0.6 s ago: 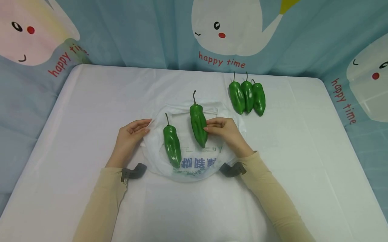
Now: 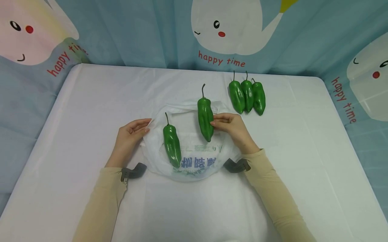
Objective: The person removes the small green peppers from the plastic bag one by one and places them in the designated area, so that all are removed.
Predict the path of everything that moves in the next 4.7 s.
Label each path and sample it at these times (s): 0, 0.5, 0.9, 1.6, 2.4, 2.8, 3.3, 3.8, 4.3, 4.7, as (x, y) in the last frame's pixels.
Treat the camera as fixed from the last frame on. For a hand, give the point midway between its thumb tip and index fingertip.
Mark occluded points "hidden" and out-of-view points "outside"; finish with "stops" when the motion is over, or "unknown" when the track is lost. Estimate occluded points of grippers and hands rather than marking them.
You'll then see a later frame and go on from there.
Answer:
green pepper: (206, 119) (210, 116) (216, 113) (235, 104) (260, 97) (267, 96) (278, 95) (276, 96) (271, 99) (270, 98)
right hand: (208, 121) (213, 118) (219, 114) (237, 106) (260, 101) (267, 101) (279, 98) (279, 97) (274, 98) (273, 98)

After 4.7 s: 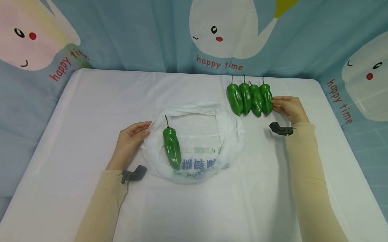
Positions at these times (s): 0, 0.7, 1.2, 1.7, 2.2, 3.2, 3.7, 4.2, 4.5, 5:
right hand: (270, 100) (273, 101) (266, 97) (245, 98) (227, 107) (193, 126) (181, 136) (175, 141) (173, 142) (169, 144)

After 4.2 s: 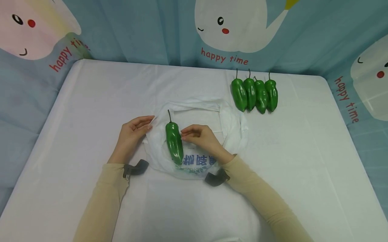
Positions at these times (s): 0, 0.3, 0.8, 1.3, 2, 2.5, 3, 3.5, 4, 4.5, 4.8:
green pepper: (174, 143) (174, 143) (173, 143) (170, 145) (172, 145) (180, 141) (187, 134) (198, 122) (212, 113) (238, 100) (250, 98)
right hand: (178, 136) (175, 138) (171, 139) (167, 141) (168, 141) (175, 138) (183, 130) (195, 118) (210, 107) (238, 95) (251, 92)

